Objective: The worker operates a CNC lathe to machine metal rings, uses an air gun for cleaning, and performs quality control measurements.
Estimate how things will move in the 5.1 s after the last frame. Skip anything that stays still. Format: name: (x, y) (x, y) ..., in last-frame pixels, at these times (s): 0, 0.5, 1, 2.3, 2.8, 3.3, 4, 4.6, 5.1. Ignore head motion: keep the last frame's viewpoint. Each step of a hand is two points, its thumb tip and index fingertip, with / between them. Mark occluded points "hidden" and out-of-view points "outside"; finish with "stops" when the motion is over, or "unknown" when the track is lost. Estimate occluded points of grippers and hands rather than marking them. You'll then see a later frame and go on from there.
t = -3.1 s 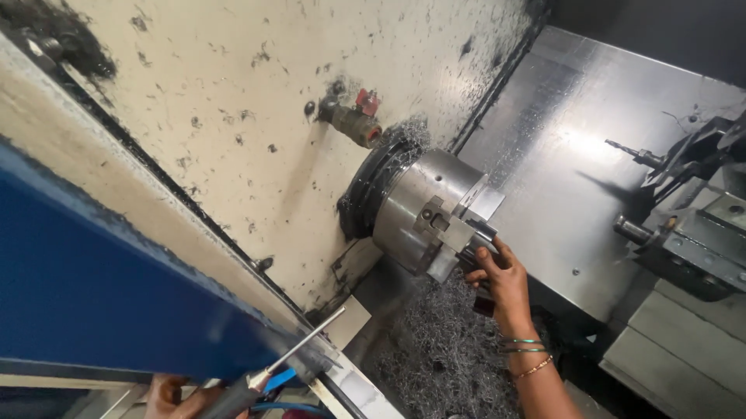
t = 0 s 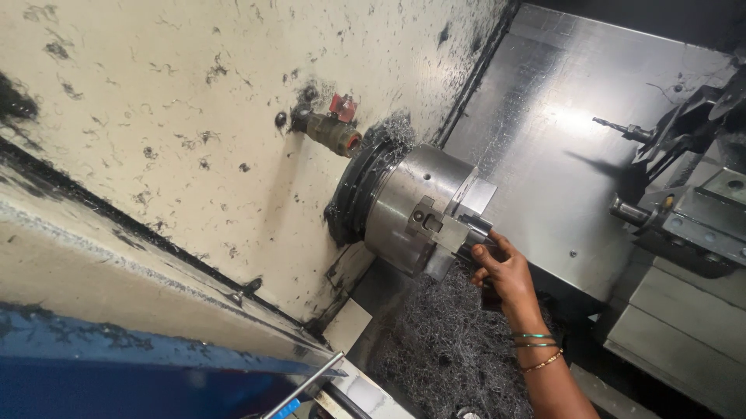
black air gun with blue hose: hidden hidden (248, 400) (264, 313) outside outside outside outside outside
black machined metal ring: (491, 299) (493, 298) hidden outside hidden hidden outside outside outside
blue sliding lathe door with window: (105, 378) (105, 378) (105, 378) (105, 378) outside outside outside stops
right hand: (473, 248)/(490, 235) (474, 248)/(491, 234) (469, 263)/(492, 249) outside unknown

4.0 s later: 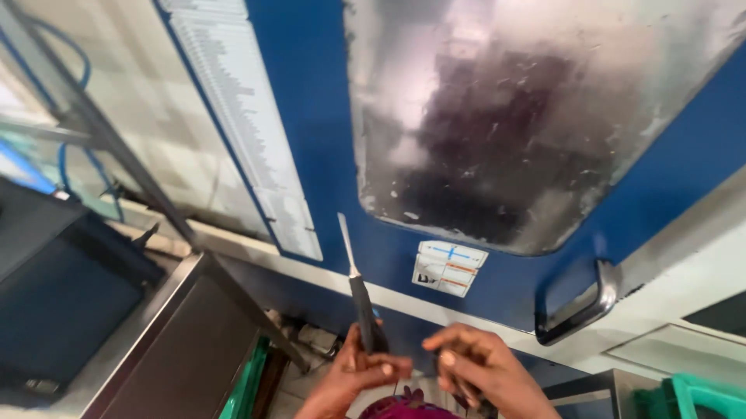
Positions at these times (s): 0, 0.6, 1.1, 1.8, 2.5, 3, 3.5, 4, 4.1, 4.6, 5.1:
black air gun with blue hose: (365, 314) (405, 287) (445, 316) (488, 347) (475, 354) (494, 366) (501, 371) (493, 350) (481, 356) (450, 354) (403, 397)
black machined metal ring: (452, 370) (371, 371) (339, 296) (342, 300) (335, 298) (329, 297) (339, 296) (352, 286) (343, 283) (318, 274) (312, 287)
left hand: (393, 365)/(381, 325) (397, 328)/(411, 300) (336, 260)/(348, 253) (366, 266)/(373, 259) (365, 270)/(366, 264) (354, 270)/(361, 255) (359, 268)/(363, 259) (355, 279)/(355, 274) (350, 273)/(354, 262) (329, 264)/(335, 248) (324, 282)/(329, 263)
right hand: (444, 355)/(429, 350) (405, 343)/(406, 292) unknown

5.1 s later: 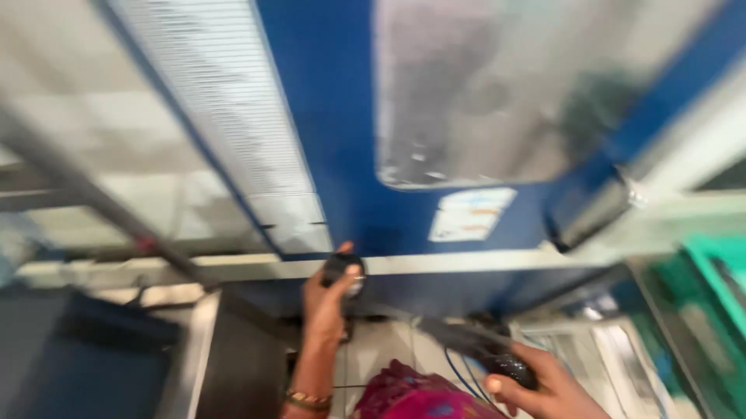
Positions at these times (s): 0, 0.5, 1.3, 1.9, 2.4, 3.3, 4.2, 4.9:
black air gun with blue hose: (472, 343) (735, 379) hidden hidden hidden hidden hidden hidden
black machined metal ring: (344, 277) (357, 398) outside outside outside outside outside outside
left hand: (357, 267)/(349, 247) (377, 392)/(361, 360) outside outside outside outside outside outside
right hand: (488, 378)/(486, 354) (692, 386)/(697, 371) outside outside outside outside outside outside

